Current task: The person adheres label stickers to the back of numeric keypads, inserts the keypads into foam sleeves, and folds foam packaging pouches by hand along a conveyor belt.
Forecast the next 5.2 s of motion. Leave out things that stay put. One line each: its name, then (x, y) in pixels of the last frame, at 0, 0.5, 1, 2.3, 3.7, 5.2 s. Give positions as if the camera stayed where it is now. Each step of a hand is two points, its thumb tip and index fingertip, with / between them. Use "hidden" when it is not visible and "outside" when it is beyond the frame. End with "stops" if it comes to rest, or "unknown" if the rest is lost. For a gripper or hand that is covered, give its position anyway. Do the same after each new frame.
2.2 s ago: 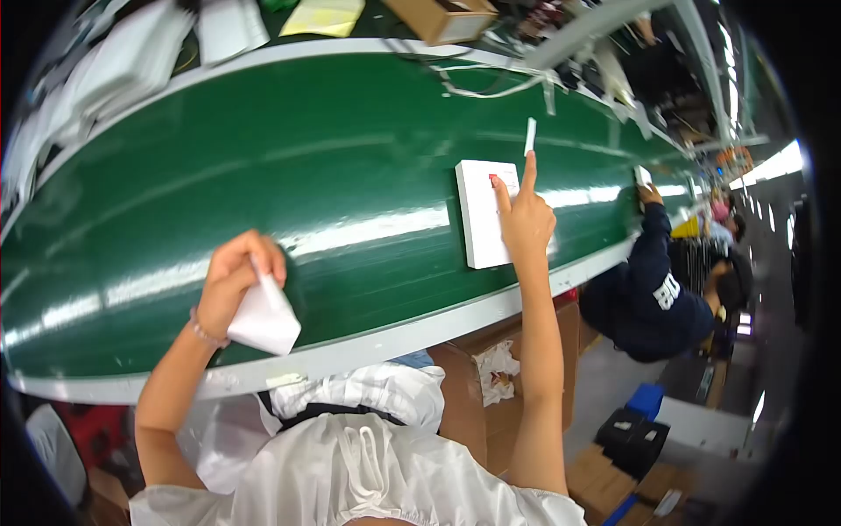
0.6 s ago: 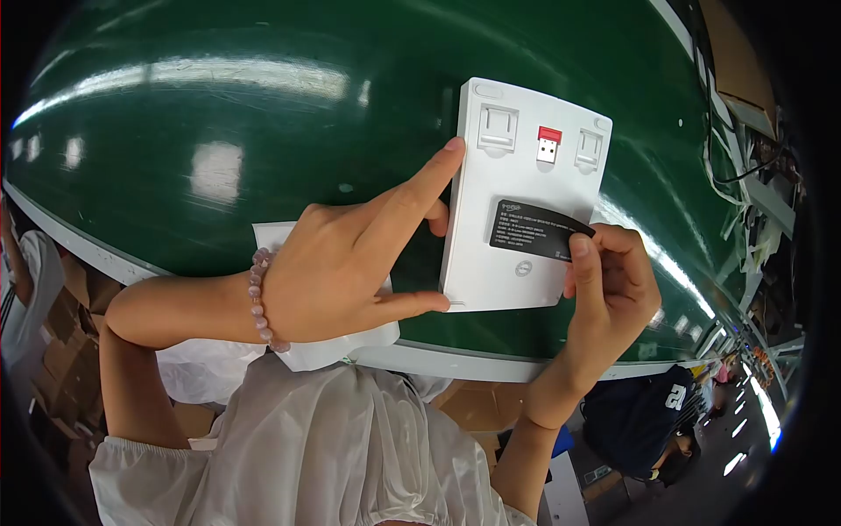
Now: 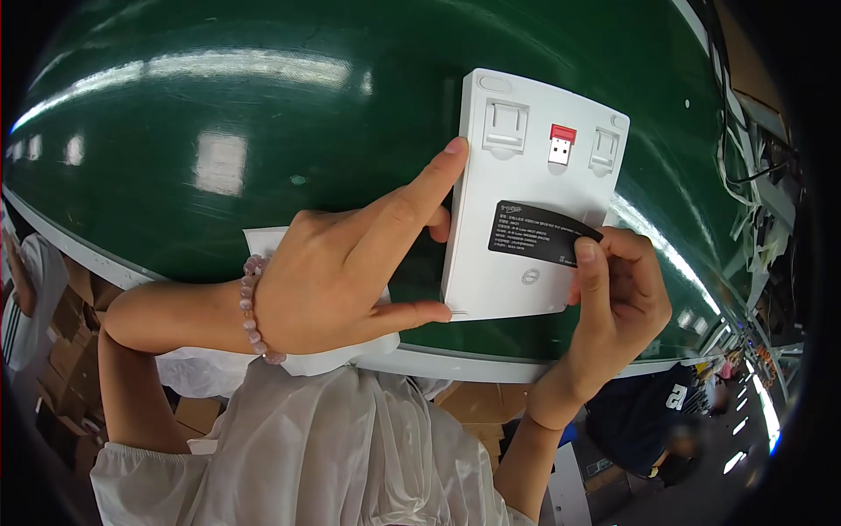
white numeric keypad: (536, 197) (536, 195) (536, 198) (565, 275) (694, 227) (333, 391)
black label sticker: (543, 234) (541, 233) (539, 231) (553, 233) (696, 230) hidden
white backing strip with black labels: (319, 313) (322, 310) (326, 309) (313, 347) hidden (213, 320)
left hand: (431, 304)/(450, 149) (426, 305)/(445, 159) (431, 305)/(445, 158) (442, 301)/(491, 187) unknown
right hand: (570, 239)/(583, 245) (567, 240)/(581, 243) (557, 241)/(575, 247) (486, 236)/(600, 153) (667, 222)/(734, 229) (444, 435)/(304, 283)

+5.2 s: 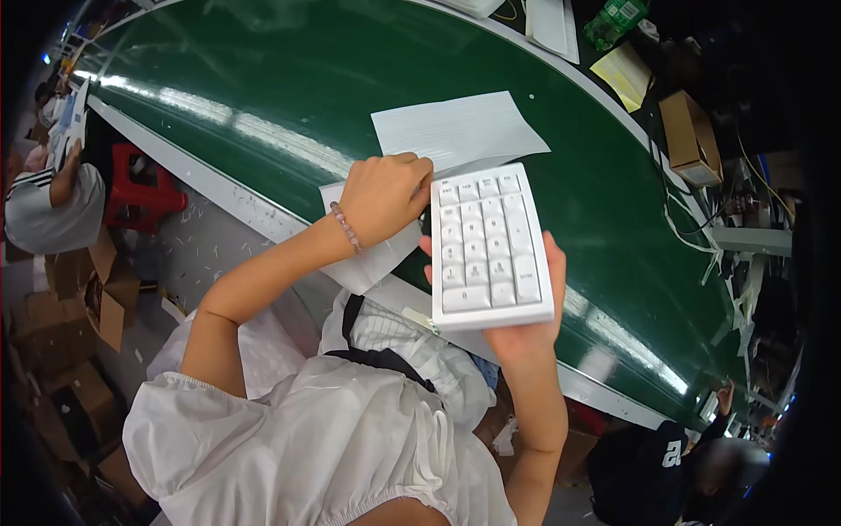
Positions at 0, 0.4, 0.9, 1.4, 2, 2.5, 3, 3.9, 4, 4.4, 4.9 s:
white numeric keypad: (489, 246) (509, 224) (484, 193) (462, 190) (421, 150) (414, 176) hidden hidden hidden hidden hidden
white backing strip with black labels: (368, 250) (384, 270) (376, 283) (369, 271) (312, 257) (342, 280) (357, 332) (498, 202) (504, 219) (595, 323) (576, 302)
white foam sleeve: (457, 131) (451, 146) (421, 141) (402, 141) (353, 125) (381, 150) (356, 187) (329, 145) (326, 140) (312, 120) (312, 120)
left hand: (423, 184)/(411, 188) (432, 206)/(425, 206) (397, 225)/(393, 221) (390, 203)/(384, 203) (331, 155)/(339, 164) (394, 183)/(399, 200) (450, 262)/(448, 276) (515, 143)/(512, 178) (546, 169)/(532, 202) (401, 344)/(403, 329) (311, 364)/(310, 399)
right hand: (548, 230)/(487, 197) (568, 223)/(525, 193) (519, 209)/(500, 189) (481, 207)/(481, 193) (434, 178)/(438, 160) (469, 198)/(473, 177) (452, 193)/(449, 176) (543, 273)/(551, 261) (538, 274)/(547, 262) (612, 404)/(620, 383) (458, 458)/(453, 460)

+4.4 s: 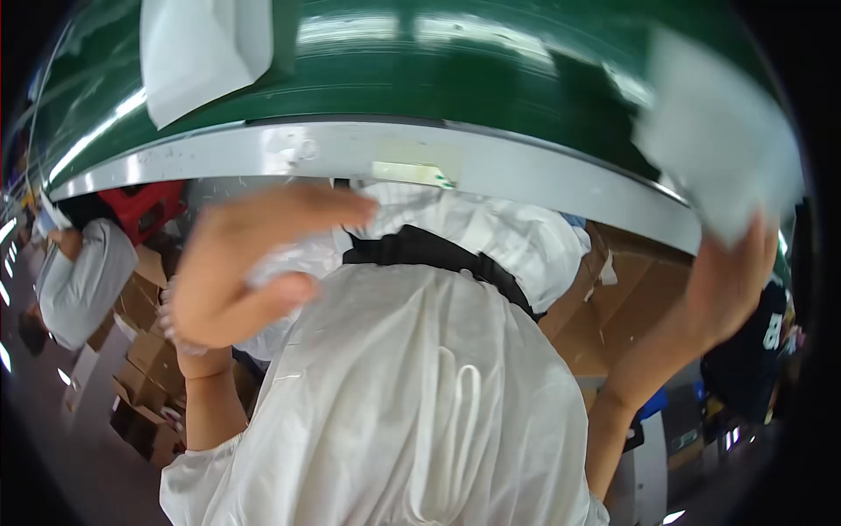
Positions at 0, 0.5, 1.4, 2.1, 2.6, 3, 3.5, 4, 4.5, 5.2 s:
white backing strip with black labels: (716, 131) (690, 90) outside outside outside hidden outside outside outside outside
left hand: (322, 288)/(362, 220) (337, 268)/(358, 305) unknown
right hand: (751, 285)/(761, 250) (553, 334)/(548, 334) unknown

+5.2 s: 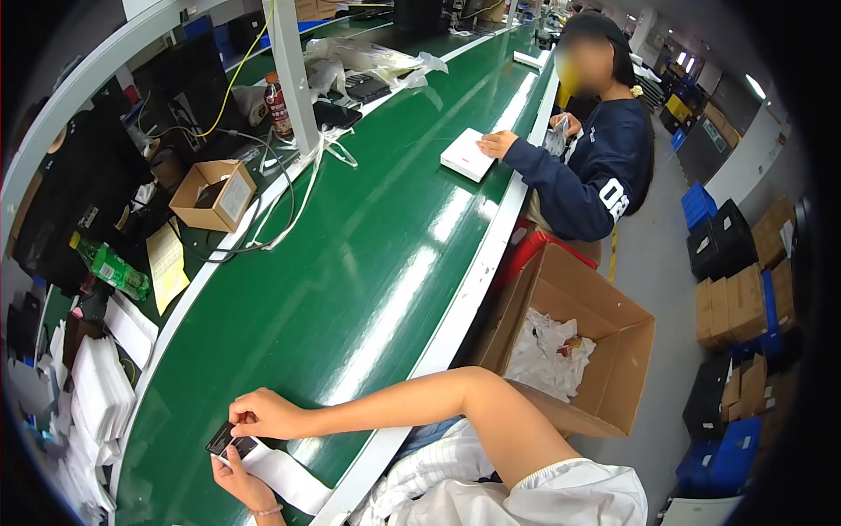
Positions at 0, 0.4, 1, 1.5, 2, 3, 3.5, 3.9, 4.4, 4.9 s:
white backing strip with black labels: (265, 467) (265, 470) (268, 472) (271, 473) (282, 486) (293, 479) (292, 477) (292, 481) (295, 482) (288, 479)
black label sticker: (222, 438) (218, 434) (220, 442) (215, 342) (242, 348) (696, 76) hidden hidden hidden hidden
left hand: (229, 447)/(228, 440) (231, 447)/(226, 438) (231, 449)/(228, 442) (242, 451)/(240, 446) (260, 462)/(260, 458) (273, 464)/(263, 445) (267, 461)/(257, 440) (264, 465)/(254, 444) (277, 466)/(267, 446) (266, 462)/(260, 449)
right hand: (240, 433)/(245, 430) (239, 430)/(241, 427) (237, 429)/(239, 429) (239, 351)/(243, 341) (269, 353)/(271, 342) (615, 198)/(595, 159) (634, 147)/(618, 111) (649, 165)/(639, 125) (665, 141)/(645, 81) (629, 106)/(606, 43)

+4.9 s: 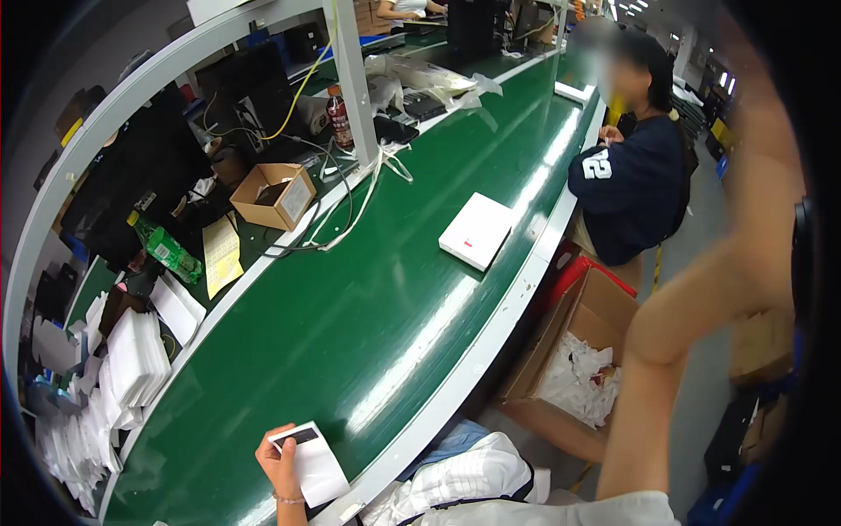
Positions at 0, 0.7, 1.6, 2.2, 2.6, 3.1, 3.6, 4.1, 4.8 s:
white backing strip with black labels: (313, 462) (314, 466) (288, 468) (297, 457) stops
white numeric keypad: (477, 231) (415, 283) (288, 390) stops
black label sticker: hidden hidden (279, 369) (298, 387) stops
left hand: (295, 443)/(291, 431) (309, 445)/(304, 433) (285, 443)/(280, 428) (313, 437)/(268, 402) stops
right hand: (642, 130)/(623, 74) (407, 283)/(396, 231) (286, 360)/(287, 358) (300, 377)/(302, 373) stops

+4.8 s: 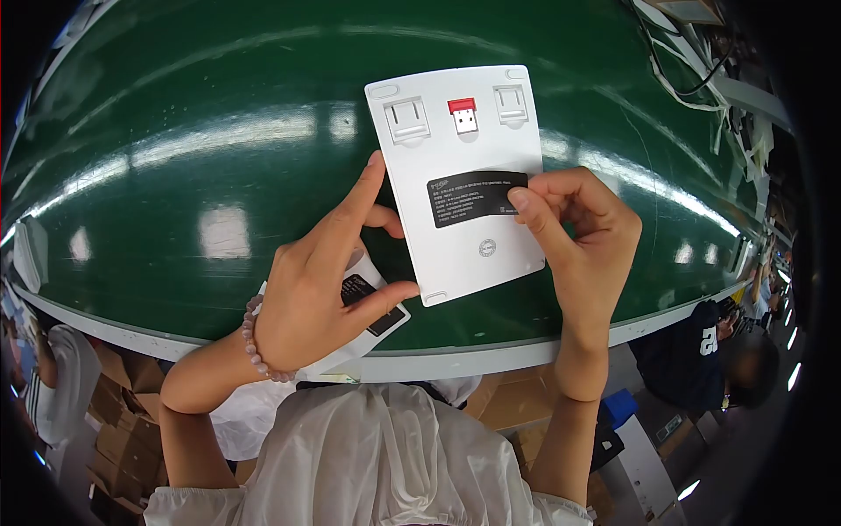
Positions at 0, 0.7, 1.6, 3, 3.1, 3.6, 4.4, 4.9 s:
white backing strip with black labels: (357, 318) (346, 326) (299, 308) hidden hidden hidden (221, 345) (221, 343)
white numeric keypad: (461, 184) (447, 183) (528, 151) (646, 150) (644, 150) (641, 145) (616, 150) (532, 290)
black label sticker: (477, 197) (462, 175) hidden hidden hidden hidden (623, 167) hidden
white foam sleeve: hidden hidden hidden hidden hidden hidden (275, 85) (231, 93)
left hand: (403, 283)/(383, 164) (393, 280)/(370, 155) (339, 223)/(349, 186) unknown
right hand: (513, 199)/(523, 199) (497, 185)/(543, 157) (429, 136)/(487, 28) (630, 112)/(681, 91) (628, 112)/(682, 91) (621, 113)/(682, 81) (600, 168)/(667, 114) (613, 358)/(551, 240)

